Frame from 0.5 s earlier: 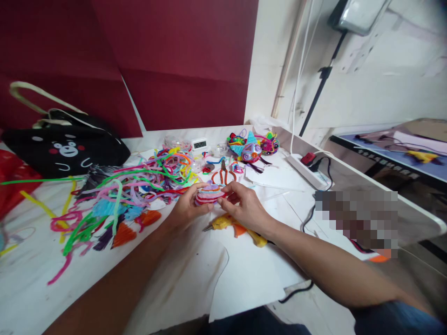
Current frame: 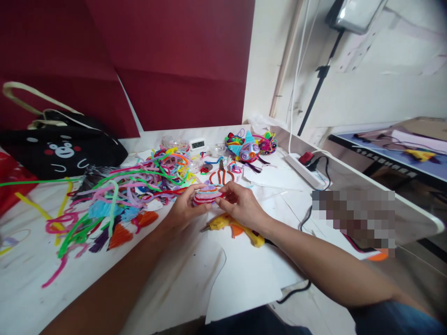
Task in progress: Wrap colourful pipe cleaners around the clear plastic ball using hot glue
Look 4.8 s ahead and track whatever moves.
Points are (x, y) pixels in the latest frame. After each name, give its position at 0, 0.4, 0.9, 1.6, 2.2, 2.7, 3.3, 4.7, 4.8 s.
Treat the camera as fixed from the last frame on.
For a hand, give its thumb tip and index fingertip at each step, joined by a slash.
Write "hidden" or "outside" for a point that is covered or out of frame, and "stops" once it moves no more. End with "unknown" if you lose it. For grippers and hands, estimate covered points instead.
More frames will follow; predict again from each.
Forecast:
clear plastic ball with pipe cleaners: (207, 195) (208, 194) (208, 194) (209, 194) (208, 194) (206, 195) (203, 195) (190, 186) (190, 185)
left hand: (215, 203)/(207, 187) (209, 202)/(209, 185) (207, 202)/(210, 186) (206, 204)/(209, 183) (209, 200)/(210, 186) (215, 203)/(210, 188) (212, 202)/(208, 187) unknown
right hand: (215, 201)/(219, 197) (214, 197)/(222, 194) (215, 198)/(222, 195) (213, 196)/(223, 194) (213, 197)/(223, 195) (213, 202)/(220, 199) (215, 196)/(216, 196) (245, 235)/(249, 228) (246, 233)/(250, 225)

